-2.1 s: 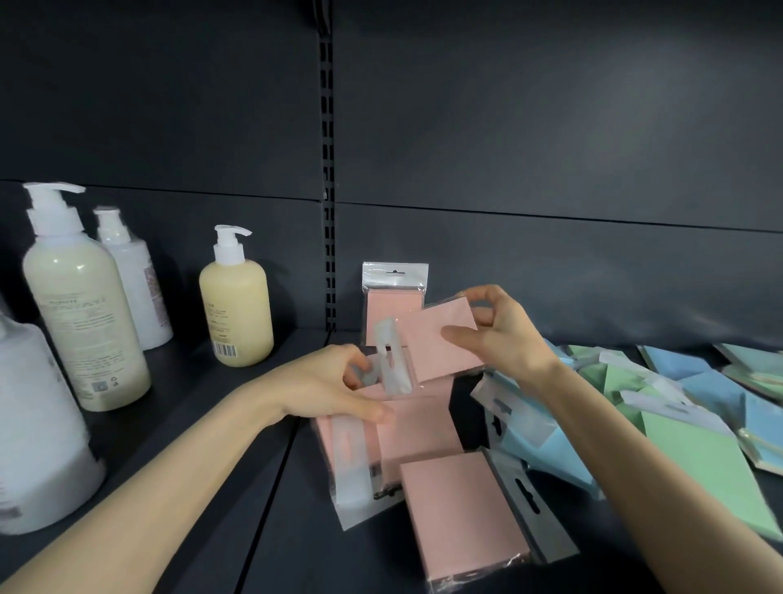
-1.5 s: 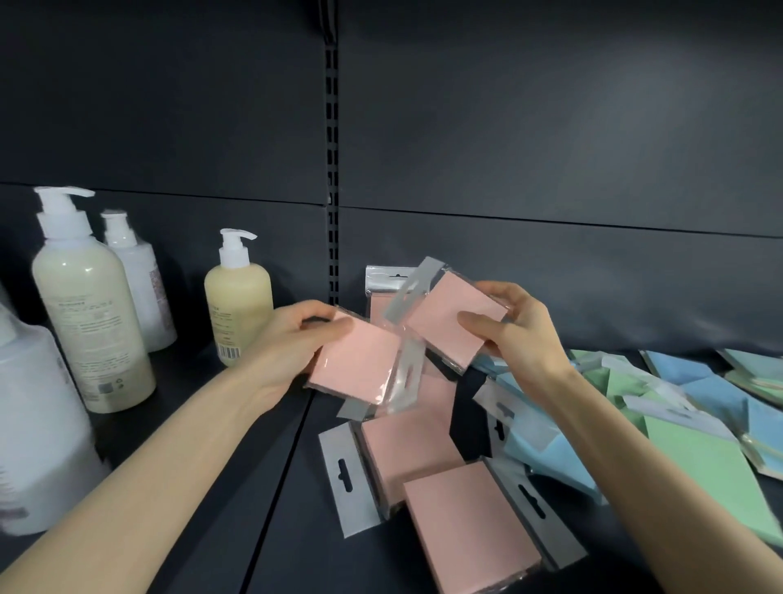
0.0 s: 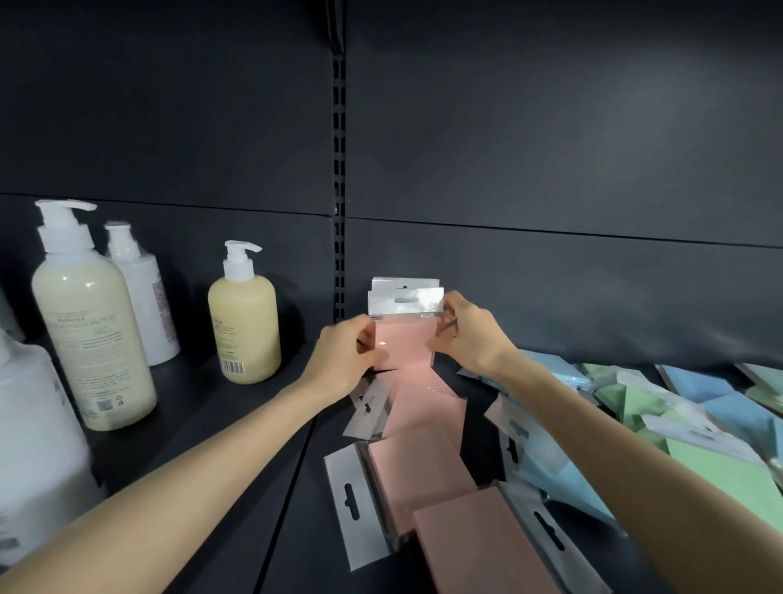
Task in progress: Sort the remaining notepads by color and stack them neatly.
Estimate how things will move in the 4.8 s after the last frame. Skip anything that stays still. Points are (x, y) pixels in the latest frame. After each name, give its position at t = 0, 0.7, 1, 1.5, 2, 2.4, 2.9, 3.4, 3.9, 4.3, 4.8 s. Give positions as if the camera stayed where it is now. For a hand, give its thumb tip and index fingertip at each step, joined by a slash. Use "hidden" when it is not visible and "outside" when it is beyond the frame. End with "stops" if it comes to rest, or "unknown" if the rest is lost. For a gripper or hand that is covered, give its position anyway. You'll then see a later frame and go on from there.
pair of pink notepad packs: (423, 407) (423, 407) (423, 407) (423, 407) (423, 407) (423, 407) (415, 409) (429, 365) (422, 380) (414, 370) (411, 348)
left hand: (385, 351)/(381, 341) (383, 359)/(382, 346) (383, 353)/(376, 338) (380, 347)/(371, 306) (388, 353)/(370, 319) (400, 388)/(388, 371) (405, 425)/(396, 378) (404, 387)/(367, 325) (397, 365)/(396, 345) (387, 389)/(386, 357) (388, 363)/(377, 324)
right hand: (433, 339)/(435, 316) (428, 350)/(431, 326) (430, 342)/(435, 305) (435, 337)/(437, 295) (435, 339)/(439, 296) (425, 386)/(428, 357) (408, 417)/(408, 353) (431, 355)/(440, 340) (435, 373)/(445, 347) (441, 374)/(447, 348) (440, 355)/(447, 324)

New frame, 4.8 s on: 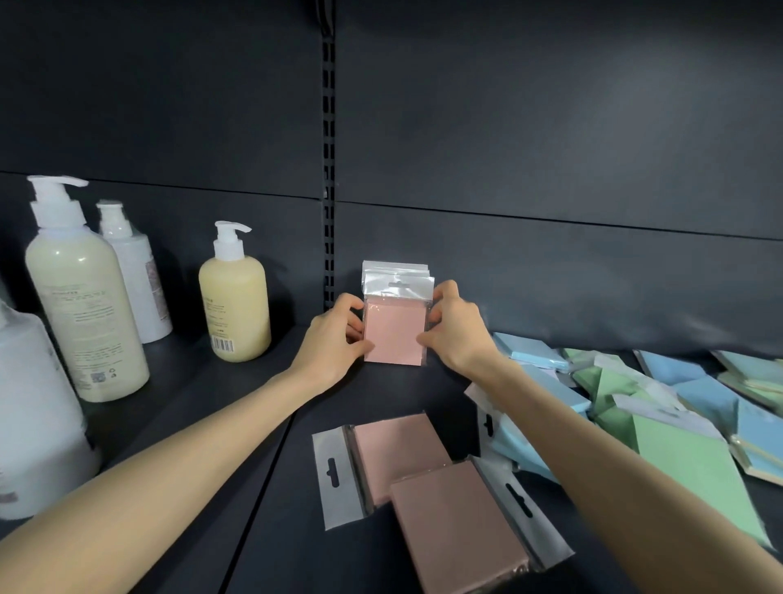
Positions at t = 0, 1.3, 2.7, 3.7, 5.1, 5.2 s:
pink notepad pack: (396, 452) (390, 441) (385, 324) (385, 348) hidden hidden
pink notepad pack: (460, 525) (452, 510) (461, 329) (441, 328) (397, 334) (396, 334)
left hand: (374, 343)/(365, 306) (399, 467)/(379, 396) (375, 329)/(359, 309) (405, 361)/(390, 324) (390, 361)/(363, 306) (389, 359)/(373, 305)
right hand: (425, 337)/(432, 307) (451, 515)/(427, 440) (470, 334)/(481, 310) (452, 333)/(476, 319) (418, 352)/(435, 271) (421, 353)/(427, 264)

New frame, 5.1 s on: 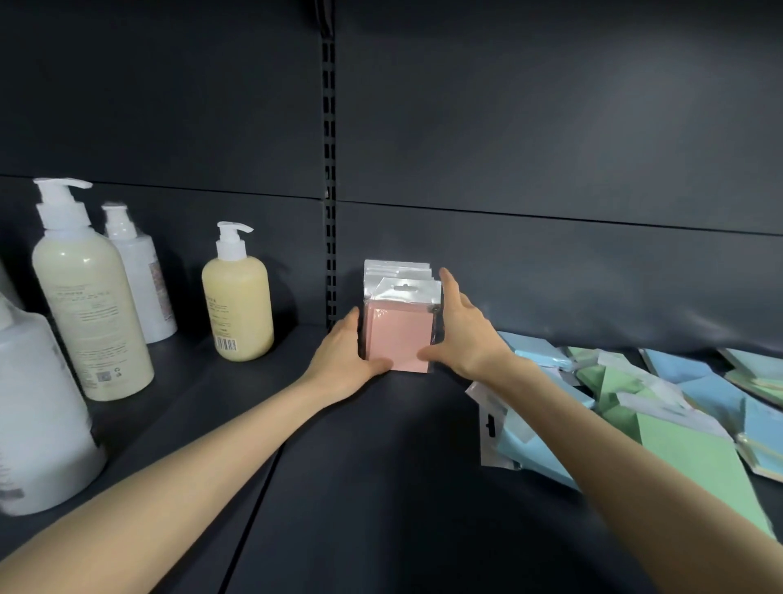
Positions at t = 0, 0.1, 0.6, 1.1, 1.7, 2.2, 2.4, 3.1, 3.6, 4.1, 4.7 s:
blue notepad pack: (533, 350) (533, 350) (533, 350) (533, 350) (533, 350) (533, 350) (533, 350) (533, 350) (533, 350) (531, 349) (513, 357)
left hand: (392, 360)/(365, 305) (391, 358)/(375, 305) (389, 350)/(363, 293) (387, 343)/(365, 295) (383, 341)/(371, 299) (382, 338)/(376, 300) (381, 337)/(370, 303) (373, 312)/(366, 267) (492, 350)/(479, 316) (532, 351)/(499, 340) (534, 369)/(485, 350)
right hand: (420, 351)/(436, 269) (423, 352)/(429, 262) (420, 349)/(413, 274) (419, 343)/(414, 274) (410, 341)/(430, 261) (409, 342)/(421, 267) (408, 341)/(414, 273) (440, 312)/(450, 252) (544, 347)/(543, 307) (566, 357)/(560, 340) (519, 356)/(516, 329)

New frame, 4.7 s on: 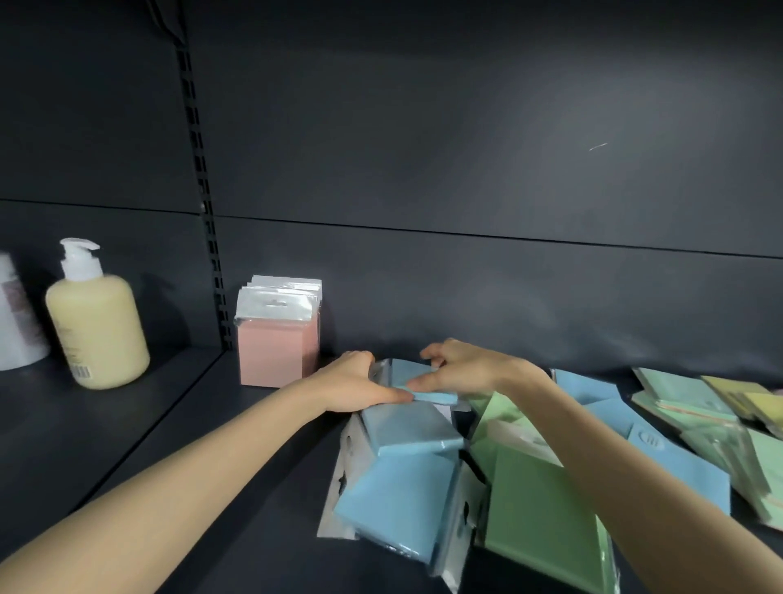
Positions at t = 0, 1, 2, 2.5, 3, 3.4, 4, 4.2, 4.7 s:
blue notepad pack: (418, 380) (423, 367) (409, 354) (377, 341) (372, 341) (362, 338) (341, 369) stops
blue notepad pack: (384, 377) (376, 390) (369, 338) hidden hidden hidden hidden hidden hidden
blue notepad pack: (410, 427) (410, 427) (410, 427) (410, 427) (410, 427) (410, 427) (410, 427) (410, 427) (385, 449)
left hand: (416, 395)/(379, 374) (375, 403)/(360, 351) (389, 358)/(365, 330) (365, 338)/(367, 315) (354, 352)/(351, 338) (336, 353)/(341, 324) (370, 367)/(353, 342) (380, 411)/(350, 385) (365, 456)/(360, 377)
right hand: (404, 380)/(417, 350) (424, 362)/(439, 341) (417, 335)/(427, 311) (408, 341)/(414, 336) (411, 350)/(416, 332) (403, 346)/(408, 332) (403, 367)/(414, 344) (387, 433)/(402, 404) (376, 467)/(372, 412)

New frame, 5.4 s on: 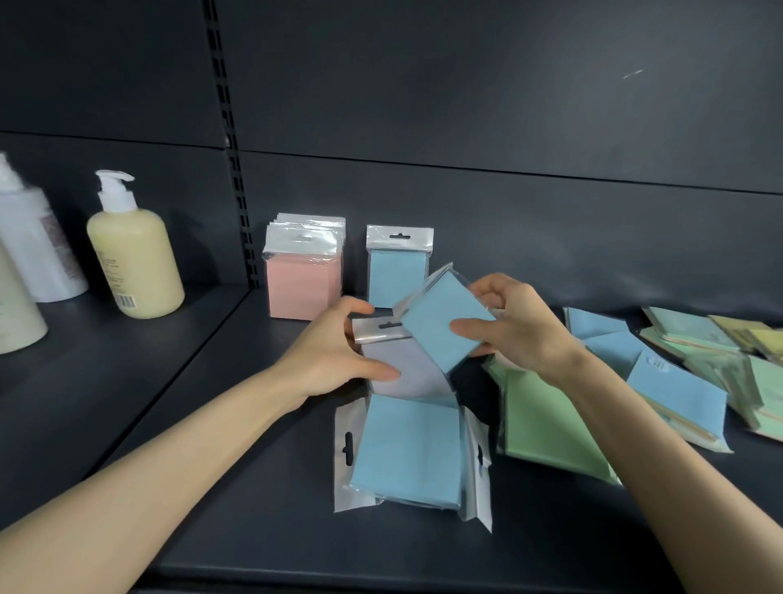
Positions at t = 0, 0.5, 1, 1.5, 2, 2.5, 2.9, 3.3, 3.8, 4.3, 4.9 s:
blue notepad pack: (445, 321) (430, 304) (440, 303) (442, 274) hidden hidden hidden hidden hidden hidden hidden
blue notepad pack with white back: (404, 365) (367, 316) (407, 310) (403, 330) (401, 328) (401, 288) (398, 280) (399, 282) (387, 265) stops
blue notepad pack: (410, 449) (410, 449) (410, 449) (410, 449) (410, 449) (410, 449) (410, 449) (410, 449) (410, 449) (406, 440) (425, 288)
blue notepad pack: (349, 458) (349, 458) (349, 458) (349, 458) (349, 458) (349, 458) (349, 458) (349, 458) (349, 458) (356, 485) (390, 352)
left hand: (399, 372)/(379, 306) (354, 284)/(350, 291) (399, 314)/(408, 286) (400, 340)/(385, 290) (388, 331)/(388, 314) (374, 301)/(372, 267) (363, 295)/(353, 238) (384, 299)/(377, 246) (416, 411)/(403, 362) (413, 476)/(414, 372) (385, 354)/(382, 309)
right hand: (448, 322)/(458, 299) (433, 313)/(441, 287) (433, 287)/(422, 286) (415, 321)/(408, 288) (419, 321)/(432, 288) (424, 286)/(429, 255) (424, 284)/(432, 226) (423, 284)/(430, 236) (430, 383)/(424, 340) (423, 468)/(406, 380) (427, 316)/(441, 286)

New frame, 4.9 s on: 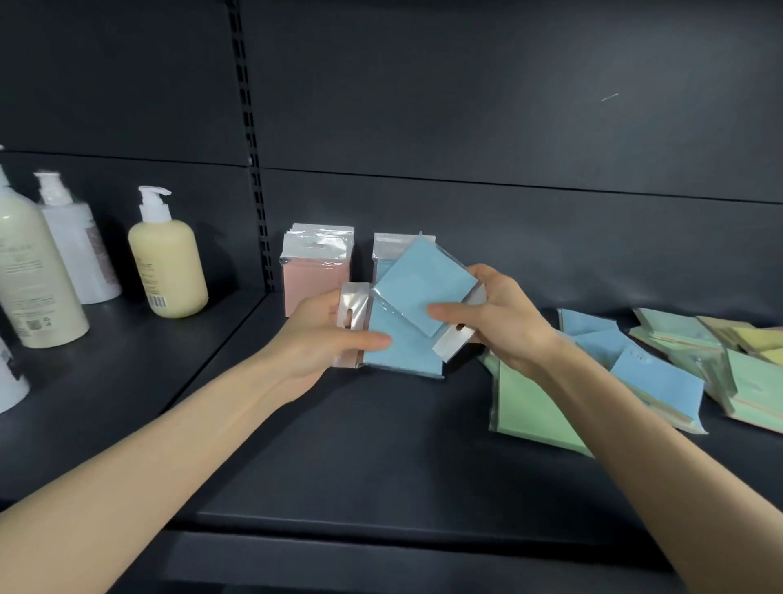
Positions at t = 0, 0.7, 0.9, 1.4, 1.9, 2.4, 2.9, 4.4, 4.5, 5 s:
blue notepad pack: (425, 285) (434, 276) (429, 291) (423, 310) (409, 326) (405, 322) (403, 299) (391, 290) stops
blue notepad pack: (394, 344) (375, 294) (371, 312) (371, 337) (379, 360) (378, 300) hidden hidden hidden hidden
left hand: (390, 342)/(387, 304) (360, 280)/(352, 282) (360, 280)/(362, 283) (362, 285)/(368, 314) (388, 315)/(392, 314) (383, 330)/(389, 299) (381, 297)/(382, 263) (375, 282)/(387, 254) stops
right hand: (426, 309)/(439, 284) (441, 290)/(454, 265) (439, 296)/(448, 270) (433, 292)/(434, 283) (424, 320)/(423, 302) (418, 298)/(429, 276) (428, 293)/(427, 250) (413, 299)/(408, 251) stops

